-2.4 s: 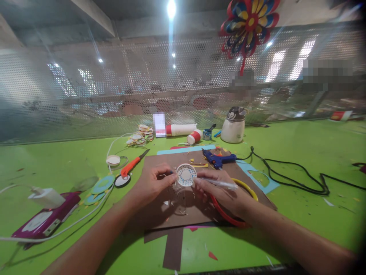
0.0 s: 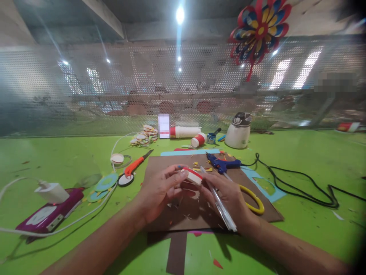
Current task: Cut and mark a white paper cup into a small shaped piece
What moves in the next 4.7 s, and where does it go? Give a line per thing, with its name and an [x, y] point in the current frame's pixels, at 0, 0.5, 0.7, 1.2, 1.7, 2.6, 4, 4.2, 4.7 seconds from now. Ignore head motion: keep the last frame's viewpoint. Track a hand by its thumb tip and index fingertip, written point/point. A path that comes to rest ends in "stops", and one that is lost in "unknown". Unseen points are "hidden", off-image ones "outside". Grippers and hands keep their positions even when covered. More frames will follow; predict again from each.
translucent white pen: [221, 206] [224, 204] [218, 200] [223, 196] [227, 196] [235, 193] [235, 189] [232, 186] [220, 188]
left hand: [189, 172]/[193, 170] [188, 173]/[187, 176] [192, 176]/[189, 177] [187, 175]/[192, 176] [187, 177]/[193, 180] [189, 179]/[192, 176] [190, 174]/[195, 176] [183, 167]/[197, 177] [183, 167]/[198, 177]

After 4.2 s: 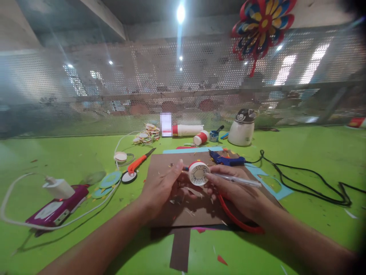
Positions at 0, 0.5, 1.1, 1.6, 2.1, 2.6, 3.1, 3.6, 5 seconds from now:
white paper cup base with red rim and blue marks: [198, 173] [198, 175] [196, 176] [188, 168] [187, 166] [190, 168] [197, 182] [200, 187] [186, 165]
translucent white pen: [237, 180] [225, 181] [227, 179] [223, 189] [218, 193] [188, 193] stops
left hand: [186, 163]/[200, 173] [186, 162]/[201, 173] [196, 172]/[199, 172] [186, 163]/[190, 164] [183, 163]/[185, 164] [187, 165]/[191, 165] [193, 176]/[200, 173] [197, 180]/[203, 178] [190, 176]/[188, 158]
right hand: [207, 175]/[204, 178] [204, 178]/[203, 177] [203, 178]/[202, 180] [207, 179]/[201, 175] [216, 180]/[207, 179] [215, 175]/[204, 172] [210, 178]/[206, 185] [212, 183]/[211, 188] [201, 185]/[205, 197]

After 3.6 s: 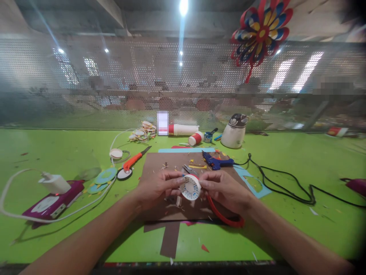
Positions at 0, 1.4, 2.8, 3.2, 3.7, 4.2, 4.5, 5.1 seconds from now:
white paper cup base with red rim and blue marks: [190, 186] [179, 166] [178, 165] [170, 158] [163, 154] stops
translucent white pen: [179, 200] [179, 200] [179, 200] [179, 200] [182, 190] [185, 184] [187, 184] [191, 188]
left hand: [188, 180]/[194, 179] [182, 176]/[182, 159] [180, 173]/[179, 155] [175, 164]/[169, 150] [169, 159]/[165, 148] stops
right hand: [201, 184]/[200, 188] [192, 184]/[195, 195] [191, 192]/[190, 200] [189, 192]/[182, 192] [183, 191]/[183, 194] [189, 188]/[187, 180] [191, 190]/[187, 188] [189, 175]/[187, 176]

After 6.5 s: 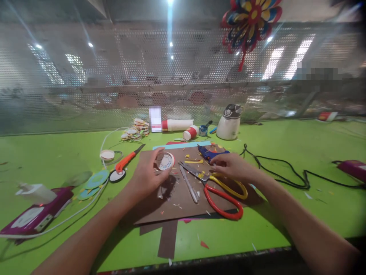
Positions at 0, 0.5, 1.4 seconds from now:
white paper cup base with red rim and blue marks: [165, 161] [160, 154] [157, 156]
left hand: [170, 167]/[165, 150] [159, 155]/[162, 150] [152, 149]/[160, 151]
right hand: [212, 167]/[211, 168] [212, 172]/[212, 176] [221, 194]/[208, 179]

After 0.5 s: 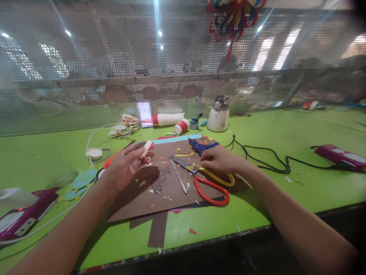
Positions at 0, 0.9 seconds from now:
left hand: [146, 149]/[149, 145] [137, 144]/[147, 145]
right hand: [201, 163]/[201, 167] [210, 183]/[198, 171]

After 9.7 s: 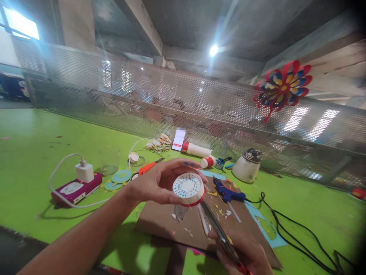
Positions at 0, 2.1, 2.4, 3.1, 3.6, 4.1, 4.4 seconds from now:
left hand: [181, 206]/[203, 169] [180, 213]/[203, 179] stops

